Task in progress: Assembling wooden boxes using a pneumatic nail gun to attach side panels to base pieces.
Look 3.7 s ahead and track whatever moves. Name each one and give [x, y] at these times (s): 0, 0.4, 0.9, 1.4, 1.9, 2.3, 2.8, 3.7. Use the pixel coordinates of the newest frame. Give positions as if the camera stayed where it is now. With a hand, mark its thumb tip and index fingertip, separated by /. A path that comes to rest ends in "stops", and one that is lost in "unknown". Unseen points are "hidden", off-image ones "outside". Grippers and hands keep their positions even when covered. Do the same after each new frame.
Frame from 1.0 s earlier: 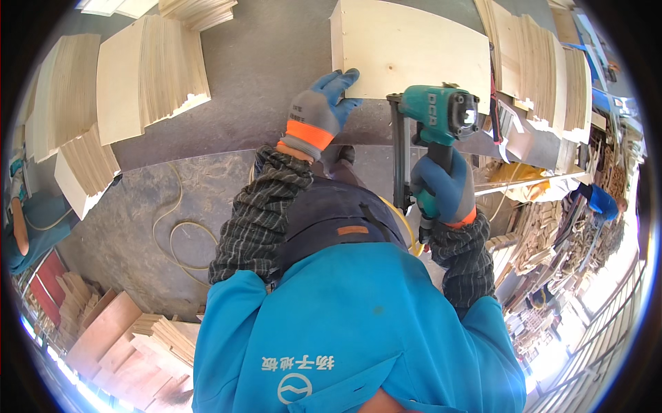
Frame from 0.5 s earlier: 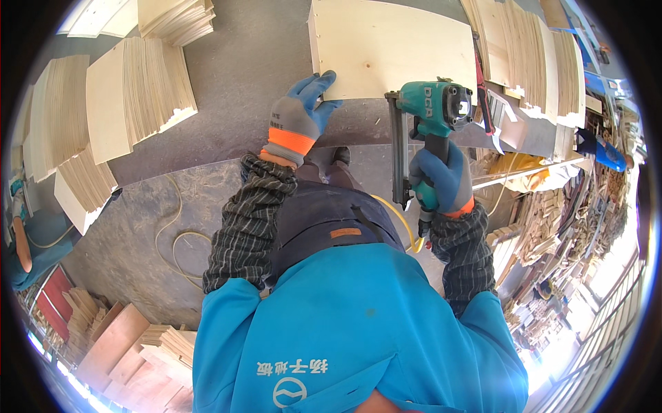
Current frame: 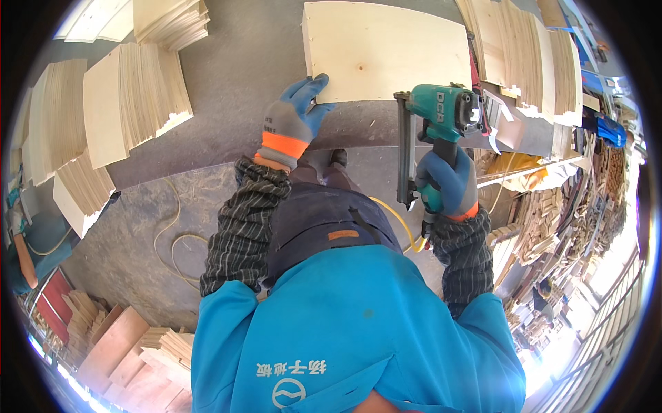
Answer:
teal pneumatic nail gun: [435, 127] [444, 127] [463, 130] [468, 130] [486, 133] [484, 131] [485, 132] [474, 81]
left hand: [328, 104]/[325, 78] [329, 104]/[325, 79] [330, 104]/[324, 79] [326, 105]/[321, 79] [322, 105]/[317, 78] [321, 104]/[316, 78] [321, 105]/[317, 79] [312, 103]/[304, 77]
right hand: [431, 159]/[427, 156] [440, 154]/[436, 153] [459, 156]/[451, 153] [466, 151]/[455, 146] [486, 154]/[474, 146] [483, 150]/[473, 140] [484, 150]/[475, 148] [464, 98]/[482, 88]

